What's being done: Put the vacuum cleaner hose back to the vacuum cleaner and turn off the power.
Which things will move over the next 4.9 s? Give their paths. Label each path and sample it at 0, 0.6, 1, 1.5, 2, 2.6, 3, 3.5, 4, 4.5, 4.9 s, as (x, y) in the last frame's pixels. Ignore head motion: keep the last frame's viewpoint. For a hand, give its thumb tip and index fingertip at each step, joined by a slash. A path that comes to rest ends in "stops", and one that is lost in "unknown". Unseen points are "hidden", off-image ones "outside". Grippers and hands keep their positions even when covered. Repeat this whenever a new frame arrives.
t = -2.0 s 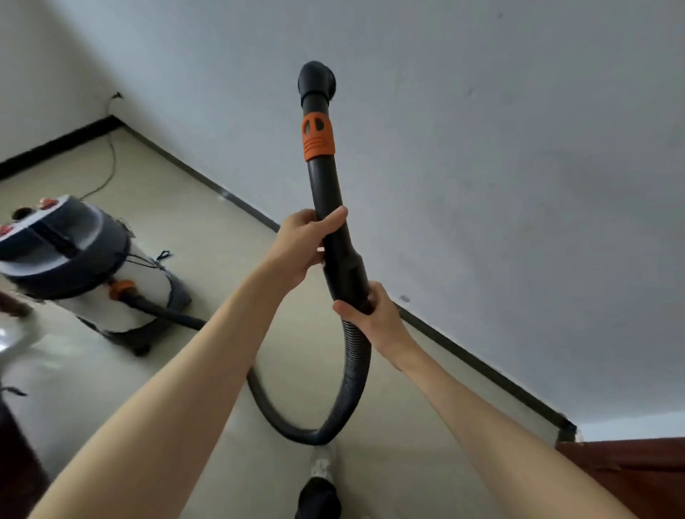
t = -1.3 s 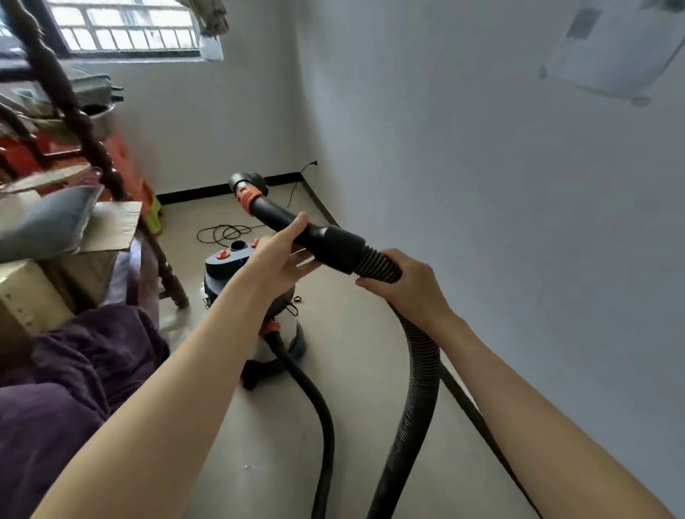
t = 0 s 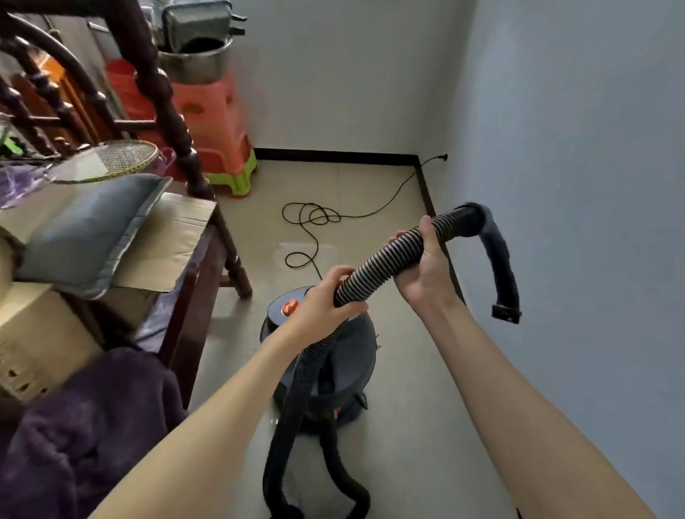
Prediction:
black vacuum hose with nozzle: (375, 270) (339, 253) (348, 284) (327, 309) (328, 313) (333, 313) (323, 314) (323, 315) (327, 314) (328, 310) (340, 351)
orange control knob: (290, 307) (290, 307) (290, 307) (290, 307) (290, 307) (290, 307) (291, 296) stops
left hand: (365, 305)/(359, 274) (318, 266)/(330, 249) (334, 292)/(339, 279) (330, 279)/(335, 268) (336, 282)/(339, 272) (338, 280)/(335, 268) (292, 283)/(284, 283) (292, 287)/(295, 297) (290, 286)/(287, 294) (312, 305)/(307, 305) (326, 360)/(320, 345)
right hand: (417, 219)/(408, 231) (363, 272)/(373, 244) (369, 297)/(371, 277) (349, 313)/(351, 295) (352, 317)/(355, 302) (352, 319)/(354, 304) (350, 316)/(351, 301) (350, 318)/(352, 304) (350, 319)/(353, 305) (351, 316)/(352, 302) (369, 357)/(369, 339)

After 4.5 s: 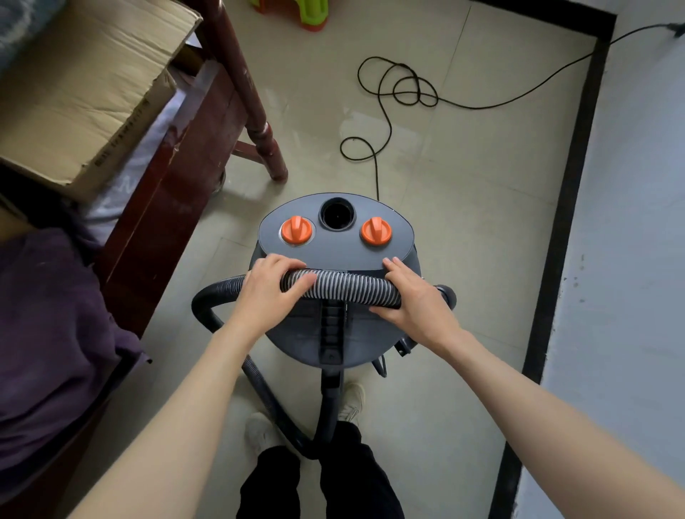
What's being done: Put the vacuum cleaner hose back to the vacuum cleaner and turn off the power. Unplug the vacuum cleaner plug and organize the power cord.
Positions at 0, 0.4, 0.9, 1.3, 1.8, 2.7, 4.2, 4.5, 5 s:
black vacuum hose with nozzle: (337, 286) (330, 363) (338, 384) (334, 381) (332, 374) (345, 440) hidden hidden hidden
left hand: (311, 273)/(306, 265) (301, 372)/(300, 344) (322, 396)/(314, 371) (323, 386)/(306, 368) (326, 373)/(291, 356) (335, 431)/(329, 374) outside outside outside
right hand: (370, 308)/(382, 282) (372, 388)/(384, 356) (370, 410)/(387, 395) (351, 392)/(379, 380) (335, 376)/(384, 372) (399, 453)/(431, 410) outside outside outside

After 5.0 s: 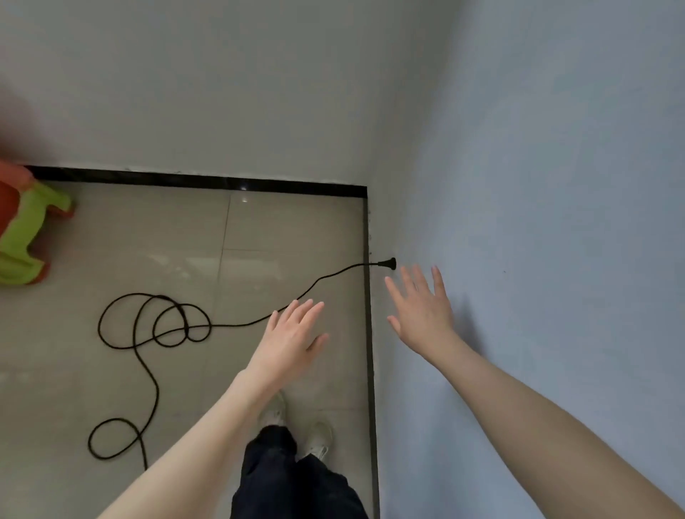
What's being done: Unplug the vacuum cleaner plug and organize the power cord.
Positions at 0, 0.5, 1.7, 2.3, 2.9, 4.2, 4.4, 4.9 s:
black power cord with plug: (171, 324) (171, 324) (173, 327) (185, 331) (209, 336) (194, 346) (149, 370) (6, 438)
left hand: (324, 330)/(319, 297) (362, 268)/(361, 254) (240, 244)/(245, 240) (78, 324)/(87, 321) (106, 339)/(99, 343) (90, 353)/(87, 352) (23, 369)/(15, 371) outside
right hand: (386, 309)/(388, 269) (391, 258)/(388, 237) (279, 282)/(282, 255) (158, 268)/(168, 271) (143, 305)/(147, 307) (109, 305)/(112, 307) (57, 295)/(59, 305) outside

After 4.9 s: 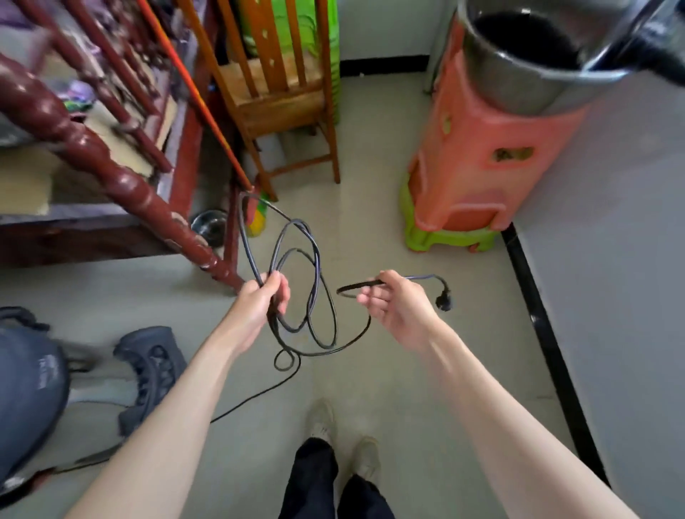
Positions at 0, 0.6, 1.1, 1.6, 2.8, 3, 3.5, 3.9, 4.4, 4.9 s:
black power cord with plug: (300, 294) (86, 305) outside outside outside outside outside outside outside outside
left hand: (277, 275)/(286, 290) (31, 271)/(9, 258) outside unknown
right hand: (376, 281)/(368, 286) (178, 305)/(165, 314) outside outside outside outside outside outside outside outside

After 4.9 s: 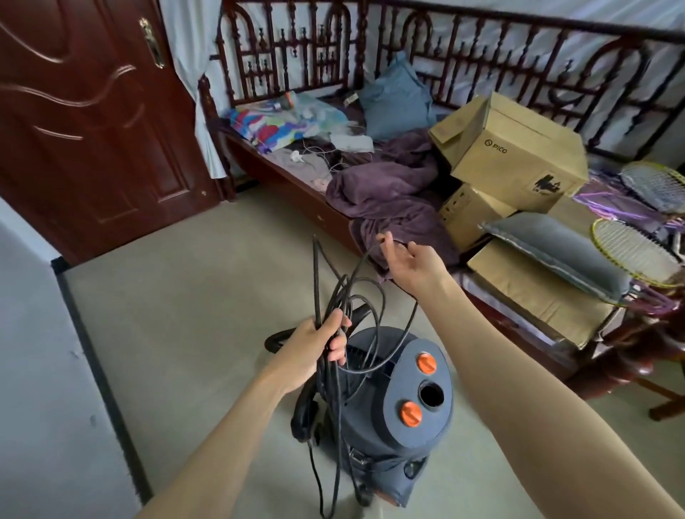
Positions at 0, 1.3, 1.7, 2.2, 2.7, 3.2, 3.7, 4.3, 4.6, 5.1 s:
gray canister vacuum cleaner: (387, 407) (387, 407) (387, 407) (387, 407) (387, 407) (385, 399) (391, 411) (458, 467) (496, 499) outside
black power cord with plug: (337, 326) (305, 255) (365, 293) (400, 337) (389, 353) (393, 347) (403, 363) (472, 423) (519, 462) outside
left hand: (341, 311)/(347, 328) (317, 228)/(313, 245) (362, 293)/(365, 298) (398, 352)/(402, 356) (367, 406)/(377, 388) (376, 373)/(397, 354) (405, 384)/(425, 368) (490, 446)/(506, 415) (544, 491)/(558, 456) outside
right hand: (404, 247)/(390, 243) (399, 296)/(408, 301) (398, 279)/(392, 283) (469, 354)/(442, 363) (419, 381)/(442, 377) (397, 375)/(424, 386) (409, 390)/(433, 402) (500, 454)/(515, 454) (556, 500)/(568, 495) outside

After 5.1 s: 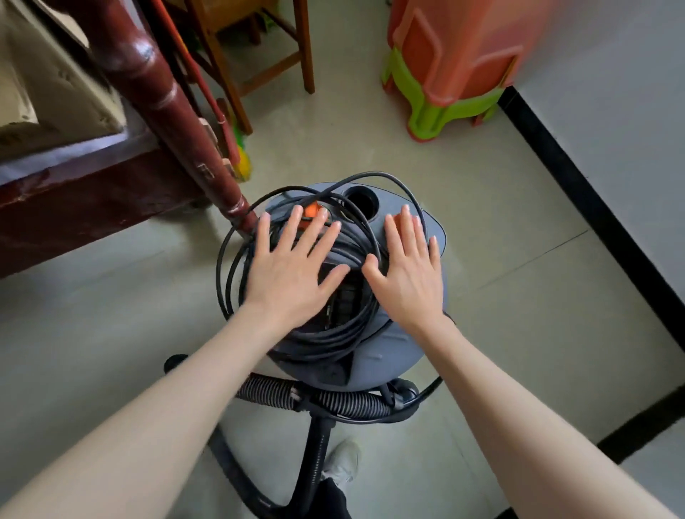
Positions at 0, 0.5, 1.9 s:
gray canister vacuum cleaner: (345, 284) (359, 228) (310, 34)
black power cord with plug: (312, 278) (337, 200) outside
left hand: (345, 262)/(331, 214) (343, 183)/(339, 151) outside
right hand: (371, 253)/(390, 211) (380, 168)/(386, 141) outside

